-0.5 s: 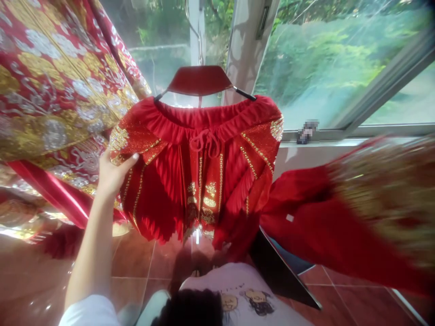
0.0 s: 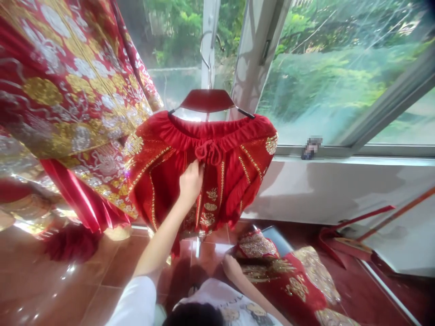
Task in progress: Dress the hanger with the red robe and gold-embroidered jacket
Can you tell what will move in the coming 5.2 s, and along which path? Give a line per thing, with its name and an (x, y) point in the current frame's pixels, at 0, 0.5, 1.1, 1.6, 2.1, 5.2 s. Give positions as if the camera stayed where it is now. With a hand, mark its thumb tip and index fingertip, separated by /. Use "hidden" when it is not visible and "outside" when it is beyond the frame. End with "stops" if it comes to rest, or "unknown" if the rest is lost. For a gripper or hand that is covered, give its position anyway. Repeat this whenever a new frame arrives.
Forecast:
red jacket with gold embroidery: (289, 276) (277, 279) stops
red pleated robe with drawstring: (204, 177) (205, 180) (207, 186) (205, 183) (206, 182) hidden
right hand: (222, 262)/(222, 263) (234, 188)/(227, 181) (221, 174)/(209, 160) (211, 192)/(203, 190) (204, 176)/(200, 180) unknown

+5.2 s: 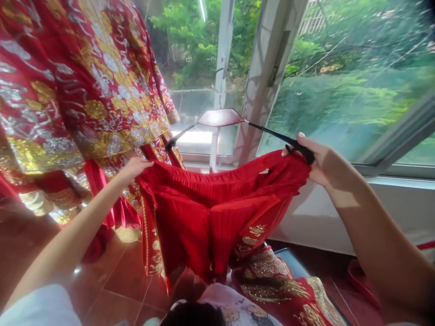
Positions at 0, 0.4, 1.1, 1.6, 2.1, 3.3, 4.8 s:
red pleated robe with drawstring: hidden (209, 215) (209, 195) (225, 200) (235, 190) (222, 193) (234, 186)
red and black clothes hanger: hidden (222, 115) (218, 119) (218, 118) (215, 117) (210, 118) hidden

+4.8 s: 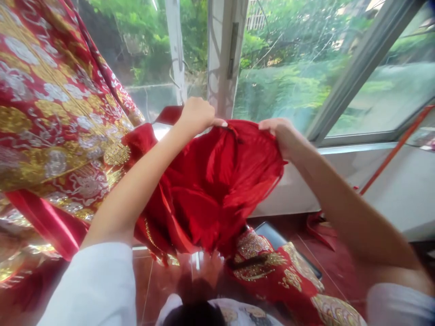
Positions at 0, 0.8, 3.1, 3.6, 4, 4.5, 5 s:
red pleated robe with drawstring: (211, 186) (203, 196) (196, 193) (197, 189) (195, 189) (192, 192) (189, 191)
red and black clothes hanger: hidden (175, 115) (186, 114) stops
right hand: (253, 136)/(249, 137) (244, 155)/(244, 149) (232, 114)/(242, 127) (224, 119)/(237, 127) (235, 126)/(236, 129) (247, 132)/(247, 128) (193, 217)/(192, 215)

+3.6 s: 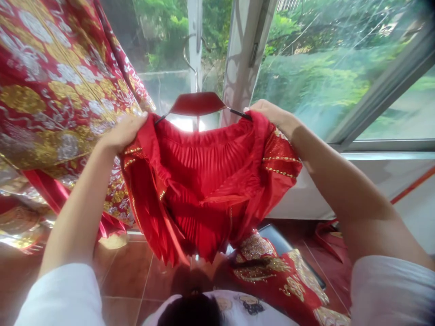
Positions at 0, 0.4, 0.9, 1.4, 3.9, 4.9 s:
red pleated robe with drawstring: (204, 186) (201, 185) (198, 188) (195, 185) (194, 179) (197, 180)
left hand: (150, 115)/(143, 134) (149, 133)/(152, 133) (162, 204)/(164, 200) (194, 209)/(195, 211) unknown
right hand: (241, 112)/(255, 121) (253, 120)/(253, 124) (266, 128)/(267, 124) (197, 212)/(197, 210) (189, 216)/(190, 220) (190, 215)/(189, 217)

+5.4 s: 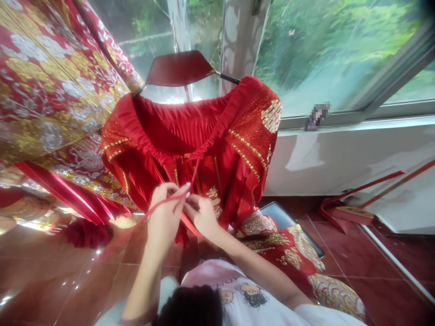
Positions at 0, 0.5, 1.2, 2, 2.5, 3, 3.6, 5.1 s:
red pleated robe with drawstring: (192, 161) (188, 164) (193, 164) (194, 162) (194, 172) (195, 167) (194, 165) (190, 165)
left hand: (182, 193)/(187, 187) (187, 185)/(175, 173) (121, 215)/(118, 216) (107, 167)/(103, 171) (180, 155)/(167, 148) (166, 136)/(166, 140) (155, 156)/(147, 153) (176, 141)/(177, 145)
right hand: (181, 202)/(180, 208) (191, 203)/(196, 212) (187, 200)/(189, 207) (240, 141)/(240, 146) (195, 147)/(198, 139) (190, 137)/(195, 143) (209, 141)/(214, 134) (187, 135)/(169, 119)

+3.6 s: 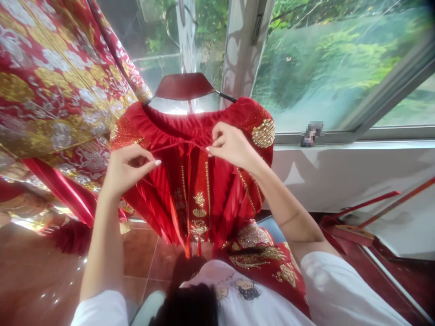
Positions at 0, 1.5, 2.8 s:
left hand: (158, 159)/(150, 157) (178, 148)/(179, 151) (174, 141)/(161, 145)
right hand: (209, 149)/(214, 143) (188, 143)/(173, 127) (198, 133)/(199, 123)

